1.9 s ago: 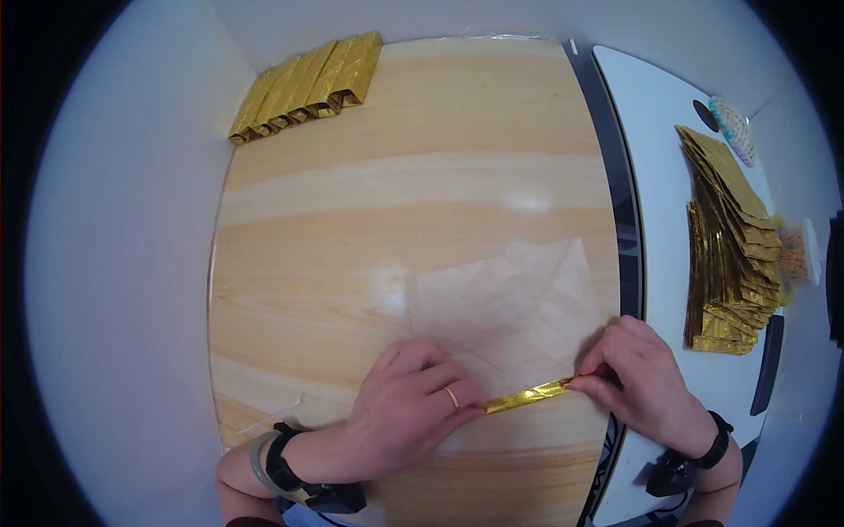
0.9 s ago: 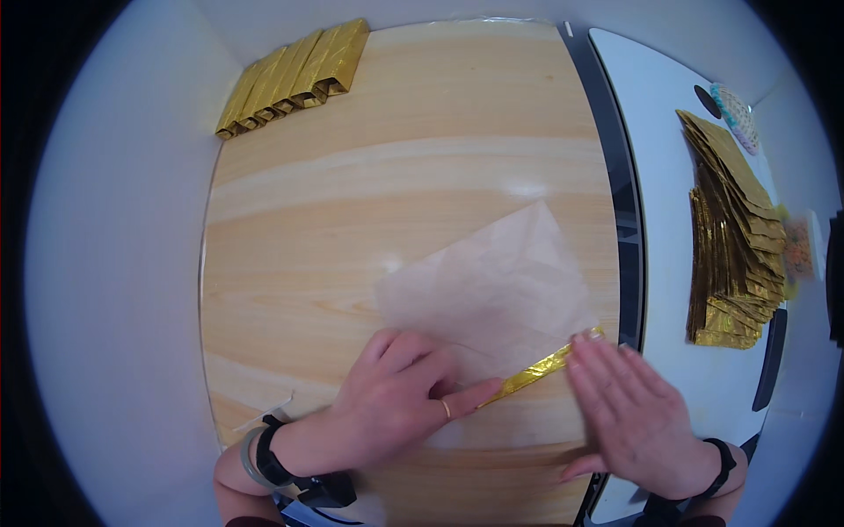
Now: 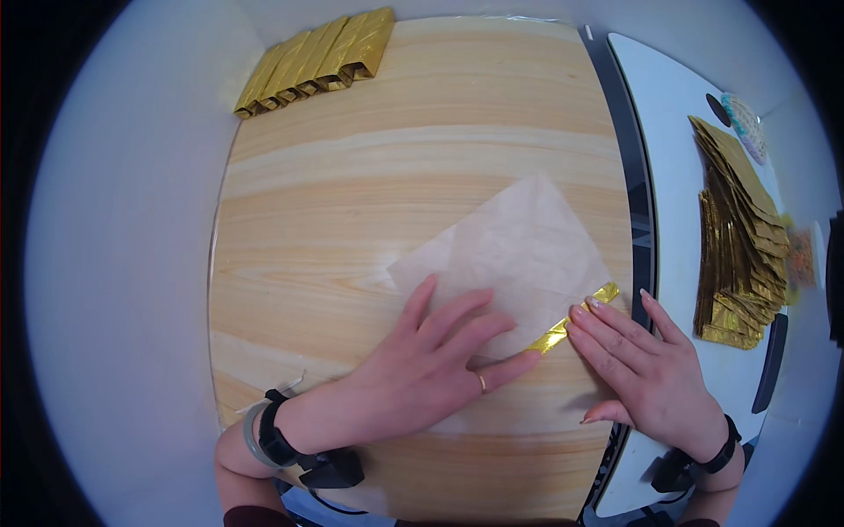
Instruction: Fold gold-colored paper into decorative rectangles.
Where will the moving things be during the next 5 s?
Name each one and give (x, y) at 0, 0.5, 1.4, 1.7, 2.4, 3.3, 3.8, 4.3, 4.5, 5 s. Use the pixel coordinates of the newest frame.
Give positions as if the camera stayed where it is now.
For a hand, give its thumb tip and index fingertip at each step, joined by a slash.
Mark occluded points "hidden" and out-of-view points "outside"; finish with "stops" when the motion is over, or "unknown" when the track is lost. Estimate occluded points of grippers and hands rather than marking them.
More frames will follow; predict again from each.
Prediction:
gold foil paper sheet with beige backing: (508, 273) (504, 277) (505, 275) (504, 279) (504, 274) (560, 288) (542, 291) (532, 303) (531, 302) (529, 296)
left hand: (475, 381)/(528, 365) (454, 383)/(508, 363) (447, 422)/(468, 377) (451, 423)/(465, 379) (432, 408)/(446, 368) (472, 342)/(505, 331) (514, 398)/(520, 372) (505, 400)/(490, 388) (505, 396)/(494, 388) (500, 384)/(506, 375)
right hand: (580, 421)/(581, 329) (572, 400)/(589, 307) (542, 421)/(562, 326) (528, 445)/(521, 362) (608, 351)/(611, 282) (642, 314)/(627, 284) (573, 371)/(568, 353) (579, 377)/(584, 359) (583, 378)/(588, 358) (580, 353)/(595, 339)

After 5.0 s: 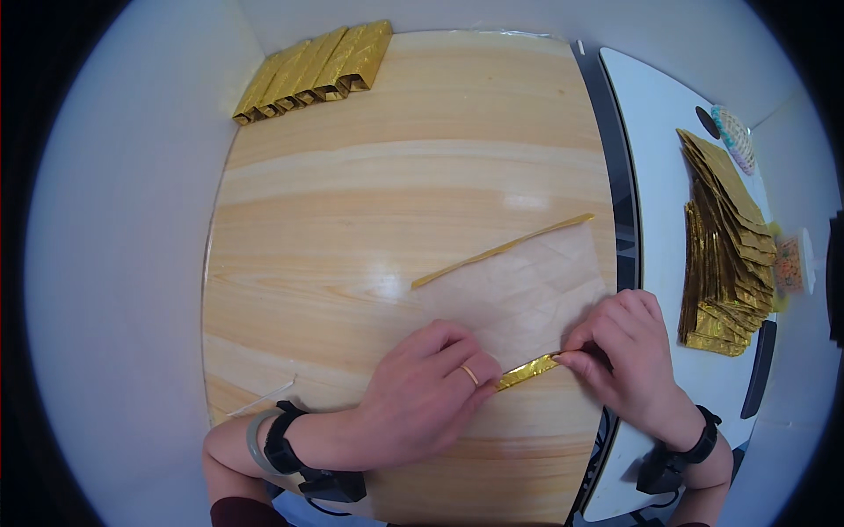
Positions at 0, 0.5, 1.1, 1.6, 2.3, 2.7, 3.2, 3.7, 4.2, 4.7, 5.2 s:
gold foil paper sheet with beige backing: (514, 306) (517, 301) (494, 288) (515, 297) (505, 277) (503, 280) (498, 278) (507, 279) (506, 275) (506, 274) (498, 288)
left hand: (486, 391)/(491, 382) (475, 395)/(519, 378) (449, 410)/(501, 373) (463, 406)/(498, 383) (474, 396)/(521, 357) (470, 399)/(520, 361) (475, 394)/(520, 357) (479, 395)/(515, 342) (477, 395)/(521, 360) (481, 392)/(520, 359) (493, 390)/(532, 345)
right hand: (564, 361)/(578, 348) (604, 326)/(618, 320) (590, 388)/(580, 325) (554, 412)/(546, 344) (558, 401)/(545, 333) (565, 400)/(554, 334) (565, 390)/(577, 307) (530, 455)/(522, 387) (591, 355)/(598, 291) (582, 348)/(595, 285) (542, 410)/(544, 373)

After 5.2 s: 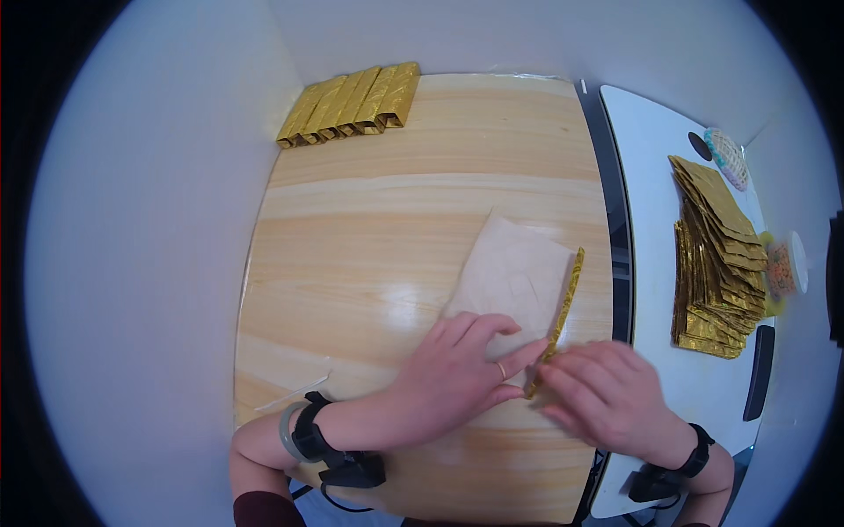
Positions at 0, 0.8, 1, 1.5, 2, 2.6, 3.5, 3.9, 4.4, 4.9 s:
gold foil paper sheet with beige backing: (512, 298) (518, 301) (520, 303) (517, 300) (517, 299) (530, 300) stops
left hand: (507, 389)/(541, 346) (470, 347)/(476, 328) (471, 352)/(473, 337) (476, 391)/(475, 362) (486, 391)/(482, 355) (480, 377)/(481, 370) (475, 369)/(476, 360) (466, 390)/(511, 371) (452, 414)/(486, 374) (455, 404)/(475, 377)
right hand: (550, 404)/(551, 369) (568, 381)/(565, 370) (571, 385)/(567, 372) (585, 379)/(578, 365) (578, 370)/(579, 358) (580, 377)/(582, 369) (583, 371)/(586, 359) (584, 396)/(552, 370) (592, 404)/(564, 371) (590, 403)/(576, 367)

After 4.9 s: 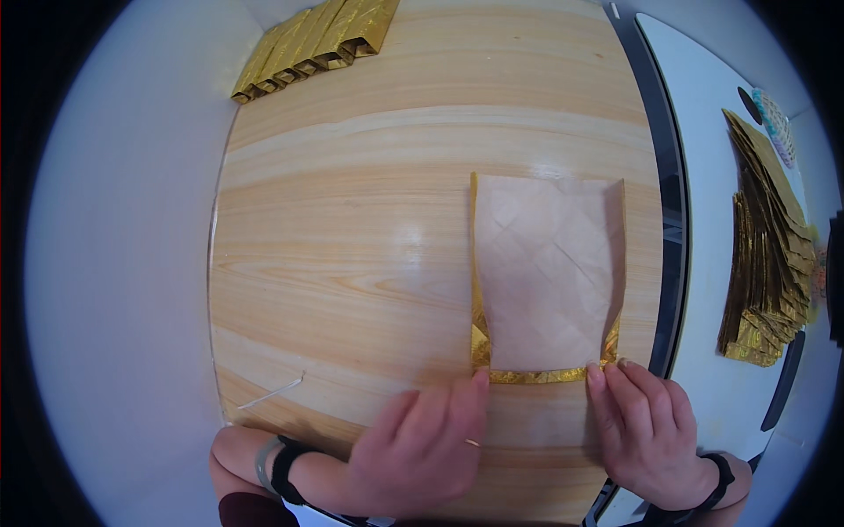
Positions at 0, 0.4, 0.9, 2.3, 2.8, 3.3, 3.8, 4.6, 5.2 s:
gold foil paper sheet with beige backing: (547, 277) (549, 278) (547, 277) (553, 265) (570, 281) (574, 282) (578, 282) (573, 283) (578, 291)
left hand: (452, 410)/(477, 381) (474, 386)/(470, 370) (467, 378)/(484, 364) (443, 372)/(486, 340) (486, 365)/(486, 286) (508, 365)/(487, 268) (514, 363)/(472, 228) (511, 371)/(484, 236) (516, 365)/(486, 225)
right hand: (613, 411)/(603, 370) (615, 413)/(601, 370) (619, 414)/(602, 370) (599, 420)/(574, 393) (540, 456)/(516, 393) (555, 431)/(531, 372) (497, 418)/(500, 295) (593, 326)/(629, 195) (541, 308)/(515, 207)

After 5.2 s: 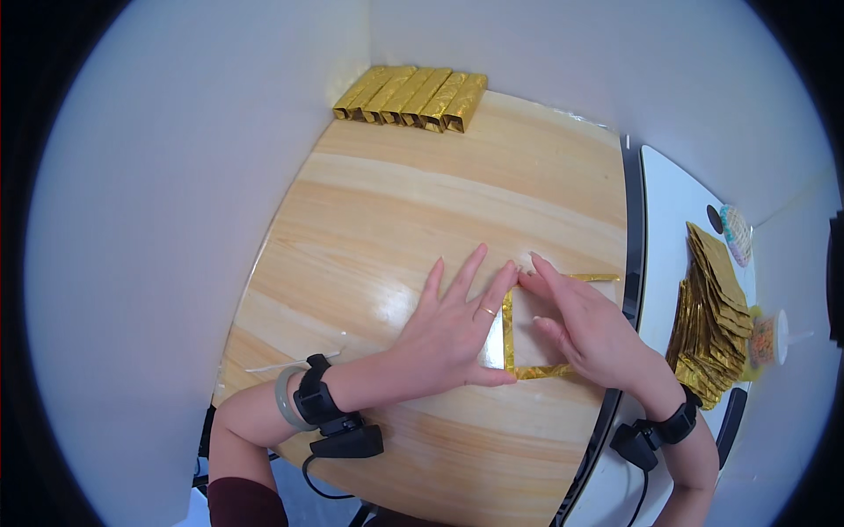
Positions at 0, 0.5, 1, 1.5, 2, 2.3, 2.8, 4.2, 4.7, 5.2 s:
gold foil paper sheet with beige backing: (564, 324) (562, 324) (560, 324) (562, 324) (561, 324) (563, 324) (562, 325) (554, 315) (515, 329) (521, 334)
left hand: (508, 380)/(512, 271) (506, 384)/(505, 309) (506, 386)/(503, 323) (509, 383)/(505, 323) (484, 402)/(500, 371) (477, 406)/(504, 375) (468, 405)/(499, 374) (452, 368)/(472, 337) (470, 398)/(506, 375) (480, 393)/(485, 374)
right hand: (538, 332)/(536, 261) (541, 322)/(527, 273) (541, 325)/(518, 273) (540, 323)/(521, 274) (521, 321)/(509, 272) (516, 328)/(510, 269) (514, 335)/(509, 283) (583, 326)/(575, 274) (566, 373)/(562, 321) (581, 396)/(574, 381)

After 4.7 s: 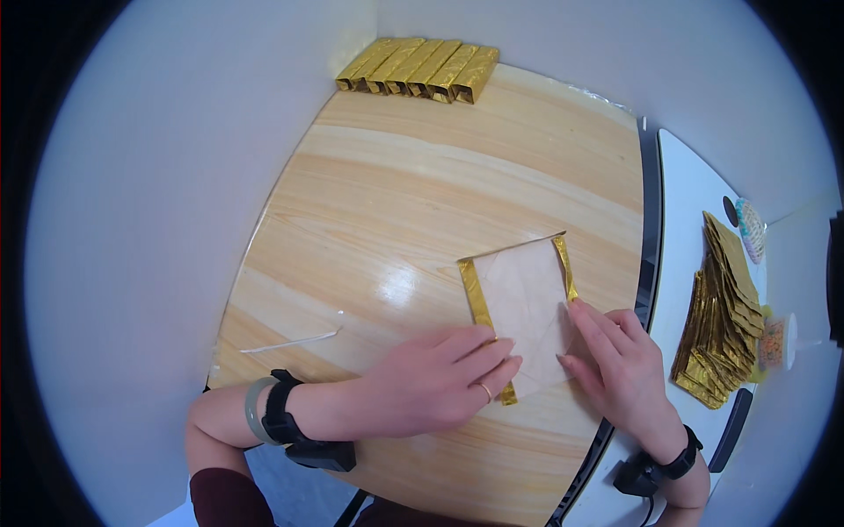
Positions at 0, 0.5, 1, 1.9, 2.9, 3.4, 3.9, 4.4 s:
left hand: (474, 386)/(513, 362) (485, 380)/(491, 360) (495, 409)/(491, 386) (493, 398)/(495, 387) (488, 382)/(489, 371) (478, 382)/(481, 373) (480, 398)/(521, 386) (469, 413)/(512, 378)
right hand: (575, 362)/(575, 307) (590, 388)/(584, 373) (598, 387)/(600, 381) (588, 382)/(596, 375) (590, 376)/(596, 367) (588, 375)/(594, 363) (587, 402)/(565, 372) (601, 417)/(590, 373)

